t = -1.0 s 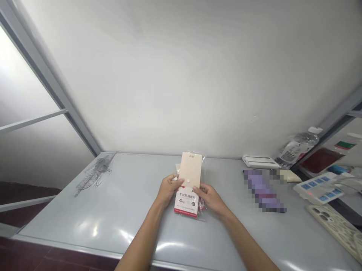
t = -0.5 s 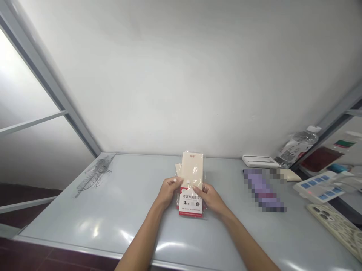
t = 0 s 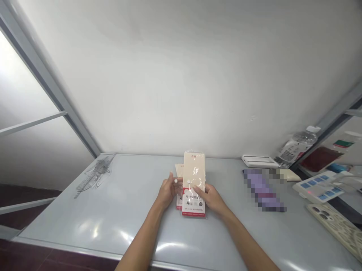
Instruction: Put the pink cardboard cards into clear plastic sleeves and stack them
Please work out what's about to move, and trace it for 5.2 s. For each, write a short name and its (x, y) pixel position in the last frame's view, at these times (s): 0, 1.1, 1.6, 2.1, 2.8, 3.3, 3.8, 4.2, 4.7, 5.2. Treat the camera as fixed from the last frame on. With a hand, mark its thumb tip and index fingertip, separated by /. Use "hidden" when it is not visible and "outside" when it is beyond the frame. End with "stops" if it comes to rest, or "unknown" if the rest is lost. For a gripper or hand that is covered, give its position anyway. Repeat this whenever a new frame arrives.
pink cardboard card with red and white label: (194, 184) (191, 189) (191, 188) (187, 186) (184, 181) (197, 179) (197, 186) (202, 190) (205, 192) (202, 189)
clear plastic sleeve with snap button: (194, 185) (191, 189) (191, 188) (187, 186) (184, 181) (197, 179) (197, 186) (202, 190) (205, 192) (202, 189)
left hand: (173, 173)/(186, 182) (187, 185)/(184, 191) (181, 180)/(179, 179) (176, 175)/(171, 171) (179, 173)/(175, 182) (191, 180)/(189, 170) (193, 186)/(194, 177) (194, 189)/(193, 191) (193, 192)/(191, 198) (192, 188)/(187, 195)
right hand: (195, 187)/(191, 189) (191, 194)/(189, 200) (199, 185)/(200, 193) (207, 182)/(208, 191) (201, 177)/(201, 182) (200, 176)/(195, 179) (197, 182)/(195, 189) (200, 183)/(200, 192) (202, 188)/(207, 197) (202, 186)/(205, 194)

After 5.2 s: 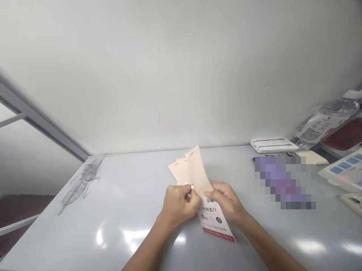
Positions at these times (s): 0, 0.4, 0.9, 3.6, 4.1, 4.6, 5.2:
pink cardboard card with red and white label: (206, 196) (203, 193) (203, 190) (196, 184) (195, 188) (168, 191) (145, 193)
pink cardboard card with red and white label: (178, 176) (178, 176) (178, 176) (178, 176) (178, 176) (178, 176) (192, 189)
clear plastic sleeve with snap button: (206, 196) (203, 193) (203, 190) (197, 184) (198, 191) (235, 186) (229, 183)
clear plastic sleeve with snap button: (178, 176) (178, 176) (178, 176) (178, 176) (178, 176) (178, 176) (194, 208)
left hand: (193, 194)/(187, 203) (192, 191)/(186, 203) (192, 188)/(190, 198) (178, 182)/(184, 182) (183, 180)/(184, 185) unknown
right hand: (206, 192)/(211, 203) (205, 191)/(212, 204) (203, 190)/(198, 192) (201, 193)/(192, 183) (205, 183)/(197, 187) (235, 171)/(232, 172) (219, 176)/(216, 176)

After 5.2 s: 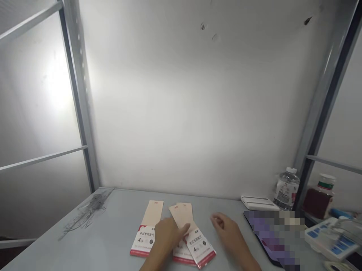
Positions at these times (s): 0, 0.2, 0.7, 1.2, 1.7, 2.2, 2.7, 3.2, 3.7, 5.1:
pink cardboard card with red and white label: (191, 234) (190, 234) (189, 223) (198, 238) (200, 258) (197, 243) (202, 224) (200, 233) (199, 232) (191, 226)
clear plastic sleeve with snap button: (191, 234) (190, 234) (190, 224) (198, 238) (200, 259) (197, 245) (202, 226) (200, 235) (201, 236) (210, 234)
left hand: (186, 221)/(174, 227) (193, 234)/(180, 231) (181, 223)/(181, 229) (190, 230)/(194, 230) (189, 255)/(194, 253) (185, 247)/(189, 250) (193, 229)/(196, 230) (190, 232)/(193, 237) (194, 234)/(195, 237) (182, 218)/(183, 222)
right hand: (213, 218)/(212, 221) (199, 227)/(198, 232) (198, 221)/(198, 219) unknown

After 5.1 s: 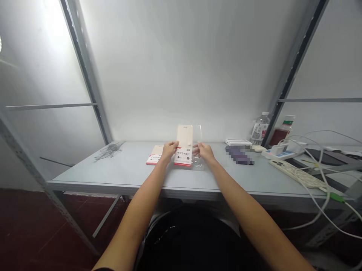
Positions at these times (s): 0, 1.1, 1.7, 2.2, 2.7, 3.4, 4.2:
pink cardboard card with red and white label: (184, 145) (155, 155) stops
pink cardboard card with red and white label: hidden (182, 151) (192, 150) (191, 151) (190, 152) (188, 152) (190, 148)
clear plastic sleeve with snap button: (196, 147) (213, 155) (213, 155) (213, 155) (213, 155) (213, 155) hidden
clear plastic sleeve with snap button: hidden (182, 151) (192, 150) (191, 151) (190, 152) (188, 152) (191, 149)
left hand: (178, 142)/(179, 146) (179, 152)/(178, 155) (188, 151)/(189, 156) (188, 156)/(188, 159) (185, 153)/(186, 159) (184, 153)/(184, 158) (185, 145)/(185, 149)
right hand: (199, 142)/(195, 148) (188, 148)/(187, 147) unknown

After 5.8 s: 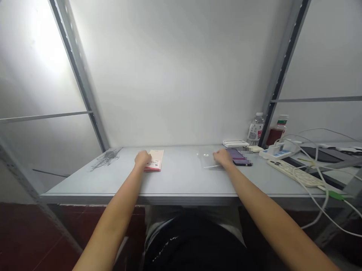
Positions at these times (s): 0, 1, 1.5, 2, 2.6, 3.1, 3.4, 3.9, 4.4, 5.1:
pink cardboard card with red and white label: (155, 160) (154, 159) (158, 148) (182, 155) (179, 153) (179, 156) (179, 153) (180, 150) (182, 151) (189, 157)
clear plastic sleeve with snap button: (210, 158) (210, 157) (209, 149) (197, 150) (196, 152) (197, 151) (195, 154) (195, 152) (193, 153) (193, 159)
left hand: (152, 154)/(149, 156) (158, 157)/(146, 158) (158, 148)/(154, 145) (181, 154)/(181, 150) (177, 153)/(177, 149) (178, 155)/(180, 150) (177, 151)/(177, 148) (177, 149)/(177, 147) (178, 149)/(178, 146) (185, 156)/(180, 157)
right hand: (215, 155)/(214, 157) (209, 155)/(218, 158) (209, 146)/(211, 148) (195, 153)/(193, 145) (195, 153)/(190, 146) (198, 152)/(192, 147) (194, 157)/(188, 149) (193, 153)/(188, 152) (190, 156)/(185, 157) (191, 152)/(189, 156)

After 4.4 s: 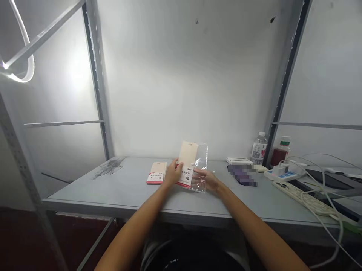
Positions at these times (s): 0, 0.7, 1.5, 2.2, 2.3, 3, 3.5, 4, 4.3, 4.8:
pink cardboard card with red and white label: (157, 172) (157, 172) (157, 172) (157, 172) (157, 172) (157, 172) (160, 173) (161, 169) (166, 162) (188, 182)
pink cardboard card with red and white label: (186, 165) (193, 172) (192, 173) (190, 172) (190, 173) (186, 178) (186, 177) (186, 177) (186, 177) hidden
clear plastic sleeve with snap button: hidden hidden hidden (217, 174) (217, 174) (217, 174) (218, 176) (218, 163) (211, 165) (200, 174)
clear plastic sleeve with snap button: (197, 168) (197, 174) (193, 174) (190, 172) (190, 173) (186, 178) (186, 177) (186, 177) (186, 177) hidden
left hand: (183, 163)/(183, 160) (190, 171)/(185, 171) (188, 169)/(186, 174) (187, 167)/(188, 172) (188, 168)/(186, 173) (183, 168)/(178, 172) (163, 174)/(153, 170) (159, 169)/(155, 168) (163, 157)/(164, 161) (186, 172)/(179, 177)
right hand: (194, 171)/(190, 171) (196, 167)/(194, 171) (194, 170)/(191, 172) (193, 173)/(192, 176) (193, 174)/(191, 178) (193, 173)/(198, 180) (216, 175)/(225, 176) (219, 162)/(216, 164) (214, 160)/(212, 157) (204, 165)/(200, 170)

